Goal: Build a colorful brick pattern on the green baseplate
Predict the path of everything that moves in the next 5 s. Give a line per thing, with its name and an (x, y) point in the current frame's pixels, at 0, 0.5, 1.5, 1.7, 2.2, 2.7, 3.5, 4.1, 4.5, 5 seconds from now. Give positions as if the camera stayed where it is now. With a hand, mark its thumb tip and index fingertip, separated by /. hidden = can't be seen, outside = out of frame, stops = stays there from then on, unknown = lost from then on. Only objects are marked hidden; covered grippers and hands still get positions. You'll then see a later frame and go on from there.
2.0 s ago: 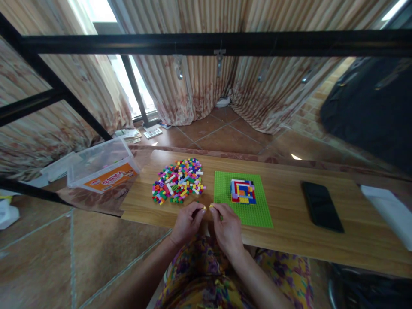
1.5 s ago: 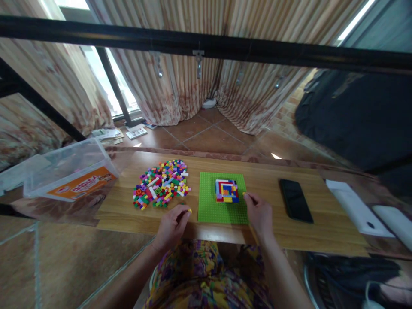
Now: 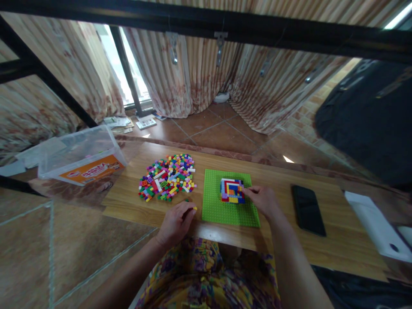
small yellow brick: (195, 208) (195, 208) (196, 207) (207, 205) (232, 195) (236, 193) hidden hidden hidden hidden
left hand: (195, 212)/(197, 211) (194, 212)/(197, 210) (196, 211)/(196, 213) (206, 208)/(208, 208) (232, 196)/(238, 196) (235, 195)/(238, 195) (232, 196)/(235, 199) (226, 187)/(230, 180) (230, 188)/(227, 178) (232, 189)/(229, 181)
right hand: (242, 189)/(243, 194) (243, 186)/(242, 194) (246, 200)/(240, 202) (248, 204)/(242, 204) (253, 205)/(247, 204) stops

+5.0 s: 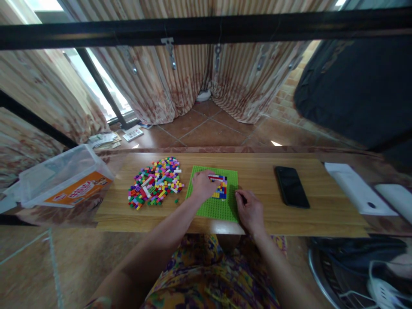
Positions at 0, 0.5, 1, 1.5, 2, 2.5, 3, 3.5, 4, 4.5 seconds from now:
left hand: (218, 182)/(215, 176) (218, 184)/(214, 174) (219, 185)/(215, 176) (217, 183)/(213, 174) (206, 199)/(206, 186) (215, 198)/(216, 185) (223, 202)/(222, 186) (226, 200)/(222, 185) (223, 203)/(222, 186) (183, 215)/(185, 200)

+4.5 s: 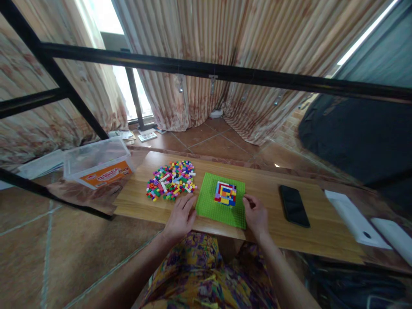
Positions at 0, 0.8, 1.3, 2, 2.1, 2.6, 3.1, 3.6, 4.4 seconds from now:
small pale brick: hidden hidden (188, 192) (227, 198) (233, 199) (231, 194) (236, 193) hidden hidden
left hand: (194, 212)/(198, 198) (195, 213)/(200, 206) (194, 213)/(195, 199) (194, 212)/(197, 202) (194, 212)/(197, 203) (194, 211)/(197, 203) (194, 211)/(197, 204) (194, 212)/(197, 204) (185, 203)/(189, 197)
right hand: (244, 198)/(243, 198) (229, 190)/(235, 185) (192, 192)/(189, 193) (227, 200)/(226, 201) (234, 199)/(232, 199) (232, 194)/(231, 192) (238, 191)/(241, 193) (233, 190)/(236, 194) (254, 197)/(251, 198)

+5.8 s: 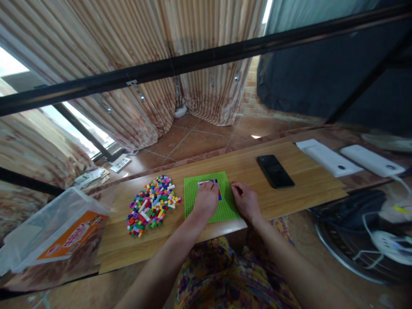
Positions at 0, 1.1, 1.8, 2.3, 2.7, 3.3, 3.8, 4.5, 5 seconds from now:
left hand: (217, 191)/(219, 192) (217, 194)/(217, 192) (220, 200)/(218, 192) (160, 204)/(158, 197) (157, 204)/(158, 202) (206, 200)/(209, 197) (211, 197)/(212, 197) stops
right hand: (233, 187)/(230, 188) (234, 188)/(230, 189) (233, 190)/(232, 190) (233, 190)/(233, 190) (233, 189)/(231, 190) (233, 189)/(231, 190) (231, 189)/(230, 190) (219, 189)/(225, 193) (217, 190)/(224, 192)

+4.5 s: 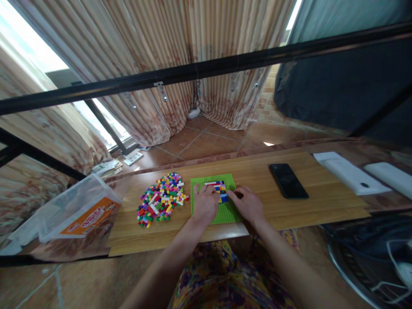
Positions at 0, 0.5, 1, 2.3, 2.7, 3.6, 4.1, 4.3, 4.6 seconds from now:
teal green brick: hidden hidden hidden hidden hidden (186, 194) (206, 198) (207, 199) (215, 204)
left hand: (217, 196)/(218, 200) (217, 197)/(218, 200) (218, 197)/(221, 195) (172, 212)/(174, 202) (163, 205)/(166, 197) (185, 197)/(188, 192) (206, 203)/(208, 196) (207, 203)/(210, 198) (212, 208)/(217, 202)
right hand: (228, 192)/(233, 196) (226, 192)/(232, 195) (226, 192)/(232, 196) (238, 190)/(237, 198) (237, 198)/(238, 200) stops

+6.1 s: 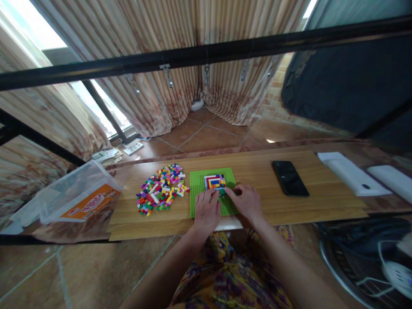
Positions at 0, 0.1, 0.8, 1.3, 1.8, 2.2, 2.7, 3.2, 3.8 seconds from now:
small pale yellow brick: hidden hidden hidden hidden hidden hidden (207, 186) (217, 190) (234, 189)
left hand: (219, 203)/(220, 193) (219, 203)/(220, 192) (218, 203)/(221, 192) (182, 202)/(185, 193) (188, 192)/(190, 190) (187, 189)/(189, 190) (208, 187)/(213, 186) (219, 193)/(219, 190) (192, 204)/(196, 200)
right hand: (225, 188)/(233, 193) (225, 189)/(233, 193) (225, 188)/(232, 193) (239, 190)/(237, 195) (237, 191)/(237, 196) (237, 191)/(237, 195) (236, 190)/(236, 195) (224, 193)/(220, 190) (233, 187)/(234, 187)

